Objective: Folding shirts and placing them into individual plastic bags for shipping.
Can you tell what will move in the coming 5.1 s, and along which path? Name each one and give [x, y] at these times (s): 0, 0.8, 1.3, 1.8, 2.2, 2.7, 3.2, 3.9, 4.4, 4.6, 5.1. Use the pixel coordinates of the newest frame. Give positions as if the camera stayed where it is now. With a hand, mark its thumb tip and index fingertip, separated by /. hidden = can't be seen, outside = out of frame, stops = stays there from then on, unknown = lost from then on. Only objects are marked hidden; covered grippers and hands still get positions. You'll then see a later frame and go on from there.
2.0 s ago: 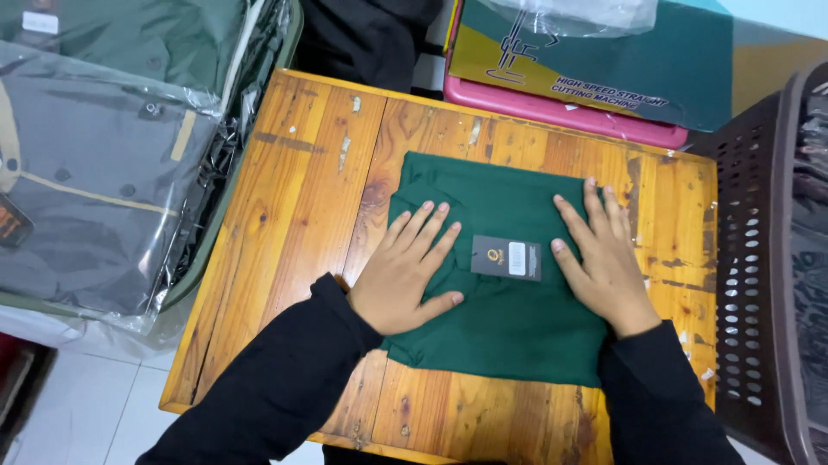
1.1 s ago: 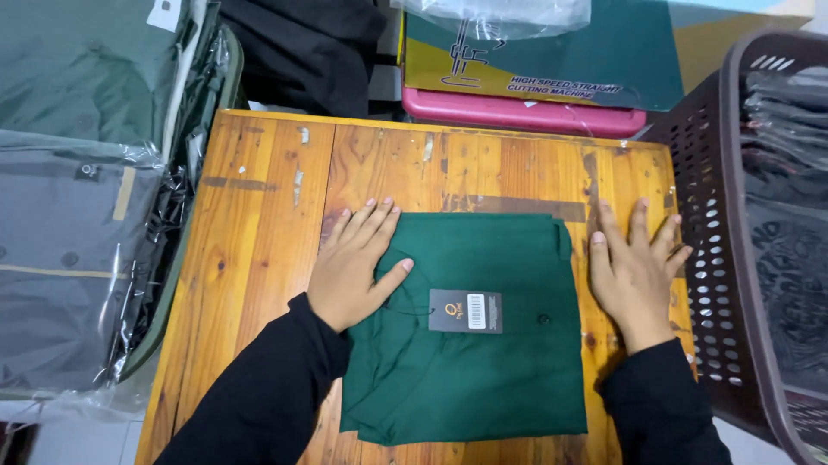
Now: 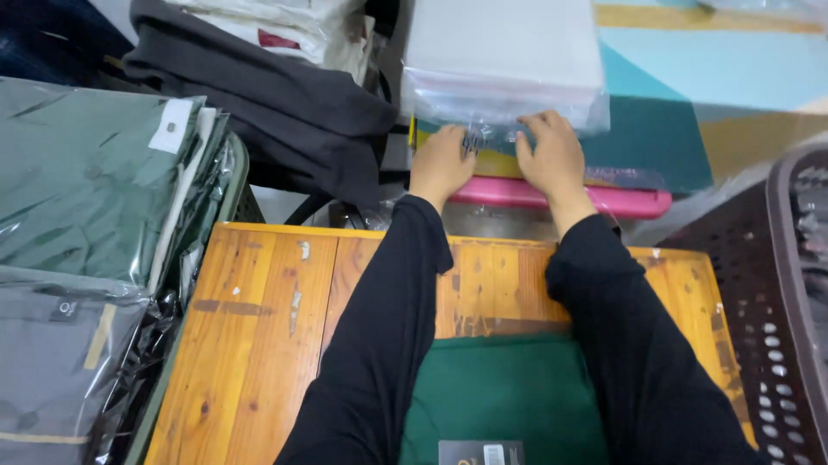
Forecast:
folded dark green shirt with tag: [505, 416] [505, 416] [505, 416] [505, 416] [505, 416] [505, 416] [505, 416] [505, 416] [505, 416] [490, 415] outside
clear plastic bag: hidden hidden hidden hidden hidden [499, 49] [502, 86] [481, 177] [377, 425] [343, 421] [338, 442]
left hand: [475, 153]/[468, 130] [457, 135]/[476, 65] [459, 138]/[479, 92] [459, 140]/[479, 101] [440, 139]/[469, 90] [427, 122]/[445, 113] [421, 129]/[408, 86] [362, 224]/[371, 207] [202, 459]/[203, 405] [161, 461]/[153, 410] outside
right hand: [517, 136]/[516, 121] [519, 112]/[524, 68] [523, 114]/[522, 111] [518, 117]/[518, 94] [532, 114]/[530, 108] [499, 124]/[515, 90] [505, 171]/[514, 96] [544, 285]/[523, 262] outside outside/[538, 409] outside

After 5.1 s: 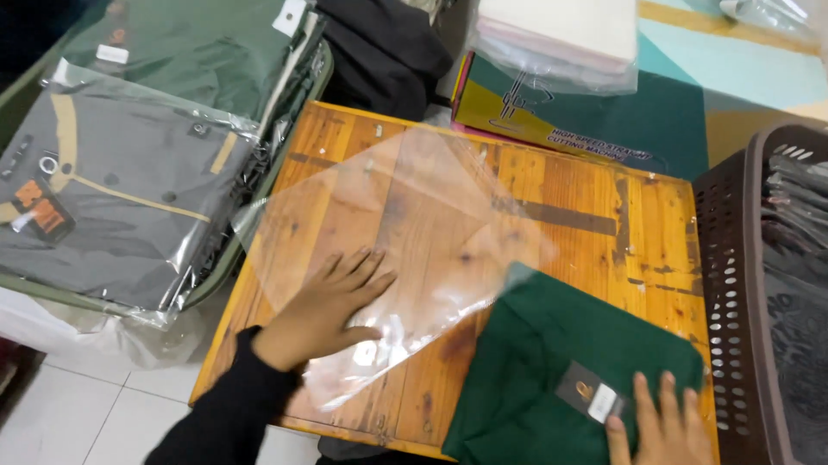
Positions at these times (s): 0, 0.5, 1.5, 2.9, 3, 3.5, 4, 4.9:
folded dark green shirt with tag: [569, 385] [580, 402] [512, 351] stops
clear plastic bag: [395, 258] [367, 242] [393, 239] [545, 106] [491, 121] [439, 159] [417, 184] [373, 244]
left hand: [379, 338]/[395, 275] [420, 316]/[422, 290] [471, 303]/[487, 257] [426, 271]/[421, 224] [423, 293]/[390, 244] [442, 269]/[451, 222] [394, 252]/[364, 223] [396, 228]/[379, 199]
right hand: [609, 406]/[637, 372] [540, 286]/[547, 269] [519, 277]/[514, 264] [536, 214]/[518, 200] [479, 232]/[449, 223] [424, 284]/[402, 287] [474, 286]/[466, 215] [451, 283]/[432, 251]

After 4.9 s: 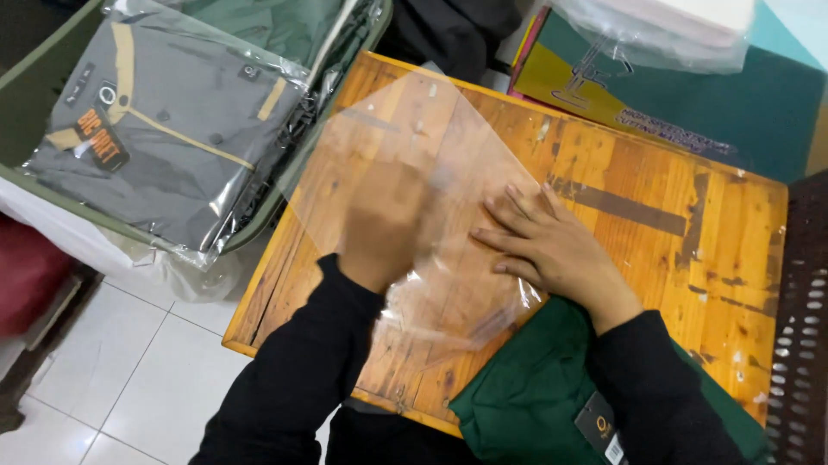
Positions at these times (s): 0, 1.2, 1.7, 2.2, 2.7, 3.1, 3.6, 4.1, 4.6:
folded dark green shirt with tag: [569, 400] [551, 375] [563, 348] [557, 333] [556, 330] [534, 318] [537, 323] [541, 326] [522, 367]
clear plastic bag: [414, 213] [426, 206] [433, 204] [427, 215] [428, 216] [434, 205] [437, 201] [456, 189] [553, 220]
left hand: [441, 200]/[427, 167] [506, 285]/[523, 244] [514, 311]/[530, 239] [425, 371]/[428, 324] [415, 349]/[422, 338] [415, 347]/[416, 337] [416, 350]/[424, 337] [459, 314]/[450, 304] [415, 296]/[445, 284]
right hand: [490, 265]/[474, 229] [560, 293]/[570, 265] [593, 247]/[624, 212] [501, 435]/[516, 377] [493, 402]/[475, 366] [461, 380]/[449, 348] [598, 258]/[591, 243] [570, 257]/[578, 211] [594, 390]/[625, 333]

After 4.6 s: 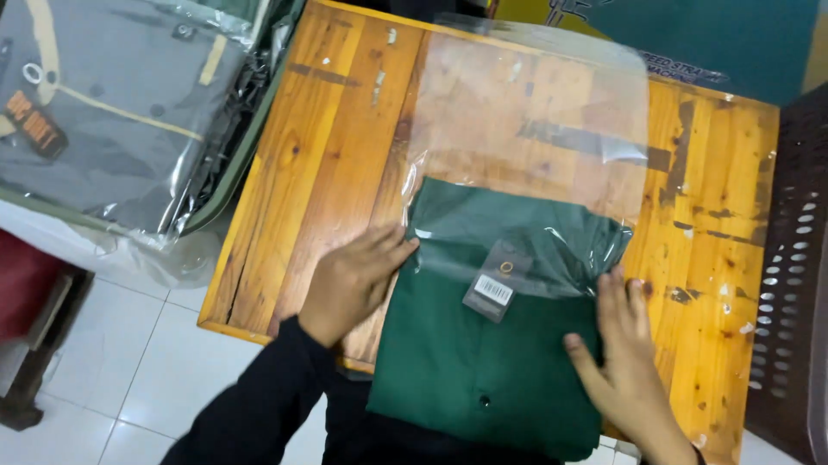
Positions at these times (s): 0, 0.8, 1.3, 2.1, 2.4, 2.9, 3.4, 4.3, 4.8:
folded dark green shirt with tag: [498, 316] [507, 312] [507, 312] [507, 312] [507, 312] [520, 243] [529, 165] [531, 205] [532, 200]
clear plastic bag: [524, 161] [518, 157] [519, 163] [519, 257] [510, 311] [517, 236] [523, 200] [526, 233] [528, 227]
left hand: [387, 257]/[417, 240] [394, 220]/[392, 238] [413, 241]/[408, 247] [383, 346]/[378, 360] [369, 426]/[369, 431] [392, 309]/[395, 308] [389, 308]/[380, 309] [488, 279]/[446, 194] [501, 176]/[463, 109]
right hand: [577, 332]/[607, 272] [644, 251]/[628, 263] [629, 260]/[627, 258] [619, 400]/[611, 404] outside [648, 342]/[630, 338] [631, 340]/[628, 315] [620, 255]/[619, 218] [570, 166]/[597, 121]

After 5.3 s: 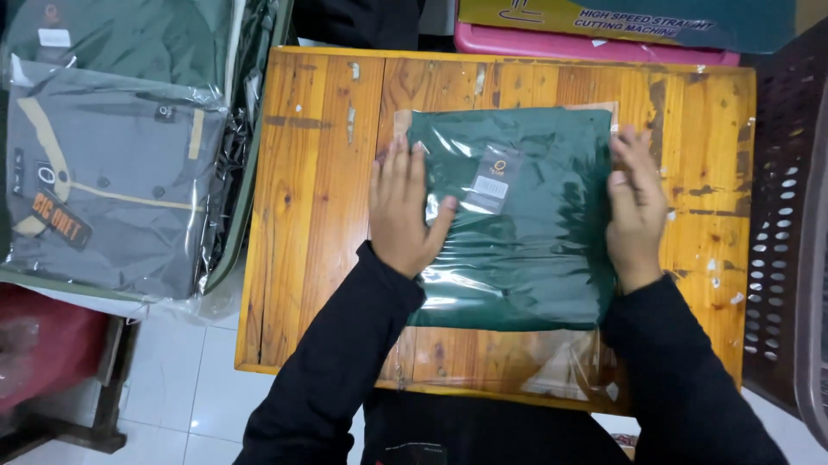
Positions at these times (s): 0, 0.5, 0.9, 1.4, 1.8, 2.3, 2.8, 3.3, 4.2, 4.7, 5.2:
folded dark green shirt with tag: [508, 220] [504, 227] [490, 232] [602, 220] [551, 193] [539, 176] [531, 183] stops
clear plastic bag: [508, 245] [504, 250] [489, 255] [587, 246] [545, 225] [547, 200] [538, 196] [538, 200] [540, 205] [535, 209] [533, 203]
thin adhesive backing strip: hidden hidden hidden hidden hidden hidden hidden hidden [598, 315] [743, 381] [781, 370]
left hand: [452, 200]/[418, 150] [417, 244]/[404, 241] [473, 246]/[458, 242] [529, 221]/[546, 186] [477, 248]/[480, 206] [488, 365]/[502, 328] [474, 373]/[490, 329] [471, 367]/[488, 325] [473, 363]/[489, 324] [479, 366]/[491, 326] [391, 332]/[386, 298]
right hand: [613, 178]/[611, 145] [526, 324]/[549, 260] [574, 369]/[525, 260] [789, 383]/[786, 351] [587, 274]/[597, 229] [517, 361]/[513, 314] [489, 377]/[486, 345] [501, 378]/[496, 359] [505, 355]/[496, 352] outside [823, 415]/[809, 401]

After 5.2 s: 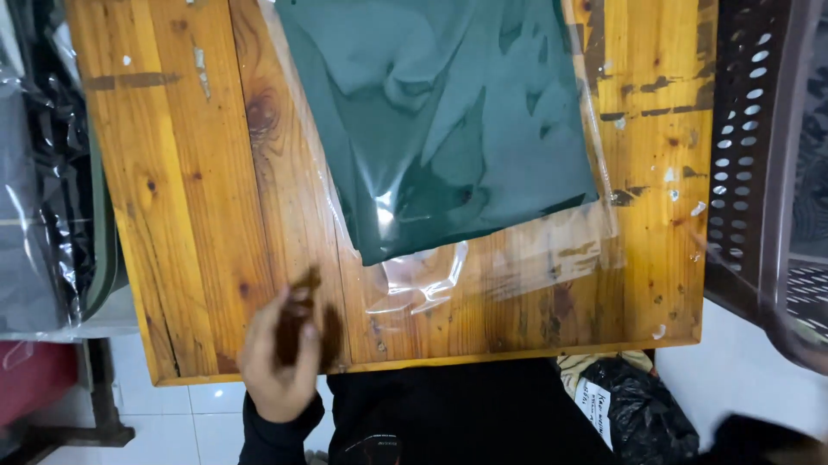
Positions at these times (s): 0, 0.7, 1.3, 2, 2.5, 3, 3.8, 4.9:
folded dark green shirt with tag: [440, 110] [443, 112] [440, 120] [439, 147] stops
clear plastic bag: [450, 136] [454, 141] [450, 148] [450, 172] [443, 160] [438, 154] [445, 146] [445, 143]
left hand: [306, 322]/[286, 287] [346, 279]/[344, 281] [348, 290]/[346, 298] [347, 316]/[348, 310] [357, 327]/[354, 320] [348, 323]/[353, 319] [309, 303]/[331, 298] [355, 297]/[354, 295]
right hand: [787, 329]/[773, 315] [608, 207]/[605, 208] [619, 210]/[609, 213] [609, 245]/[601, 236] [601, 276]/[594, 252] [599, 247]/[599, 252] [601, 235]/[601, 228] [596, 214]/[601, 200]

